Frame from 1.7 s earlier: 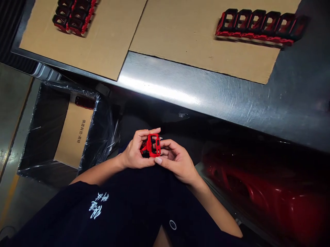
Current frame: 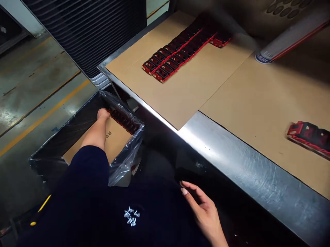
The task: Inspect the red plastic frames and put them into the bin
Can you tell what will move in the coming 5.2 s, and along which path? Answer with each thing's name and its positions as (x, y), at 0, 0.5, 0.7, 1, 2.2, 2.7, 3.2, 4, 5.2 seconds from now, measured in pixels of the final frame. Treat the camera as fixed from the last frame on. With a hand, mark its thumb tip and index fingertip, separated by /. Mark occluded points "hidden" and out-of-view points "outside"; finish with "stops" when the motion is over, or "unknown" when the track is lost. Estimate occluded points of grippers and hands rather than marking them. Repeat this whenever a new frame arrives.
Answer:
red and black plastic frame: hidden hidden hidden hidden (212, 227) (218, 234) (218, 234) (216, 236) (217, 242)
left hand: (111, 112)/(107, 111) (113, 112)/(110, 112) (115, 107)/(114, 108) (144, 136)/(144, 131) (208, 242)/(226, 214) outside/(219, 213) outside/(218, 214) outside/(215, 216) outside/(222, 222)
right hand: (183, 189)/(181, 183) (179, 188)/(176, 183) (185, 194)/(181, 187) (181, 200)/(177, 190) (203, 236)/(204, 236) outside/(216, 241) outside/(216, 243) outside/(216, 245) outside

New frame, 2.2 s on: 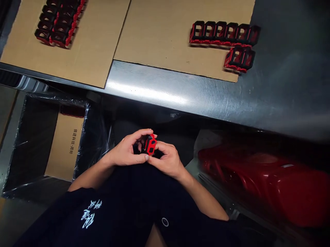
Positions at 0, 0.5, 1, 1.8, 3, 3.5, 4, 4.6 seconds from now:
red and black plastic frame: (150, 145) (151, 147) (151, 147) (151, 149) (151, 152) (162, 178) (155, 147) (157, 151)
left hand: (148, 157)/(154, 131) (151, 160)/(153, 134) (152, 161)/(152, 135) (155, 163)/(153, 138) (151, 164)/(157, 139) (152, 190)/(164, 146) (156, 159)/(162, 132) (157, 167)/(161, 136)
right hand: (145, 155)/(147, 155) (153, 158)/(151, 152) (151, 157)/(152, 153) (154, 153)/(152, 154) (156, 158)/(151, 159) (164, 185)/(159, 192) (158, 155)/(155, 153) (156, 147)/(159, 162)

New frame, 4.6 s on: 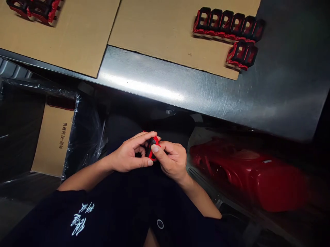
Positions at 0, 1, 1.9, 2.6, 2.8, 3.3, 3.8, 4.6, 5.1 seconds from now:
red and black plastic frame: (153, 148) (152, 151) (152, 152) (150, 151) (149, 151) (147, 147) (148, 151) (145, 151) (145, 151)
left hand: (152, 165)/(158, 133) (151, 164)/(158, 135) (152, 164)/(158, 138) (151, 161)/(157, 138) (150, 160)/(155, 137) (150, 154)/(150, 135) (151, 149)/(151, 140) (145, 132)/(152, 137) (147, 132)/(151, 139)
right hand: (152, 145)/(154, 160) (145, 149)/(156, 158) (150, 153)/(155, 162) (148, 144)/(153, 161) (154, 143)/(152, 160) (148, 158)/(149, 156) (144, 161)/(147, 163) (136, 166)/(143, 163) (136, 166)/(144, 163)

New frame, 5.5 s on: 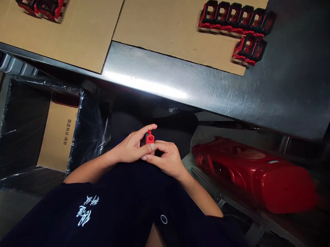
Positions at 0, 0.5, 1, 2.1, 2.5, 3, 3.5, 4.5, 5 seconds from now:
left hand: (156, 142)/(157, 126) (149, 130)/(156, 125) (151, 131)/(158, 129) (152, 141)/(159, 127) (146, 143)/(159, 126) (145, 145)/(159, 126) (149, 147)/(157, 126) (151, 148)/(154, 127) (153, 149)/(157, 131)
right hand: (140, 157)/(148, 158) (141, 157)/(152, 160) (142, 155)/(154, 159) (141, 153)/(153, 161) (141, 154)/(154, 160) (141, 157)/(150, 156) (141, 156)/(150, 154) (153, 149)/(150, 146) (163, 129)/(154, 146)

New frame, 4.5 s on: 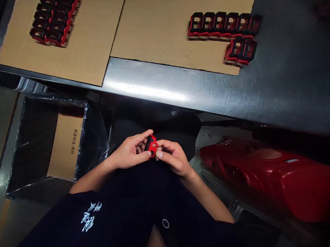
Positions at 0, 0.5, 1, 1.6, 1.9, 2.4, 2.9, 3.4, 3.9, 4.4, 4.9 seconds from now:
red and black plastic frame: (152, 146) (153, 151) (154, 150) (153, 149) (153, 147) (150, 141) (147, 142) (148, 147) (149, 149) (150, 152) (146, 152)
left hand: (152, 153)/(154, 132) (154, 154)/(158, 136) (150, 157)/(158, 135) (150, 157)/(157, 134) (150, 155)/(157, 134) (148, 148)/(152, 126) (154, 158)/(147, 123) (152, 157)/(138, 127) (153, 156)/(135, 143) (155, 162)/(132, 142) (154, 169)/(136, 125)
right hand: (153, 154)/(151, 151) (161, 134)/(155, 151) (160, 134)/(158, 152) (158, 134)/(156, 152) (156, 136)/(156, 153) (152, 149)/(150, 151) (148, 154)/(146, 154) (157, 148)/(152, 147) (146, 155)/(148, 146) (154, 155)/(150, 147) (152, 149)/(149, 151)

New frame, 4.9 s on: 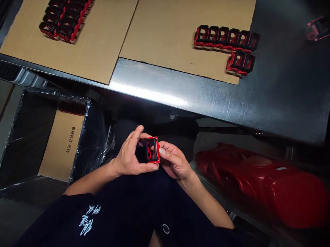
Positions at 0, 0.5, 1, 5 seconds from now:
red and black plastic frame: (152, 151) (150, 150) (146, 149) (63, 114)
left hand: (158, 169)/(144, 124) (156, 168)/(154, 134) (150, 169)/(147, 135) (57, 109)/(58, 112)
right hand: (158, 149)/(154, 151) (159, 149)/(155, 152) (151, 155)/(148, 152) (126, 126)/(131, 130)

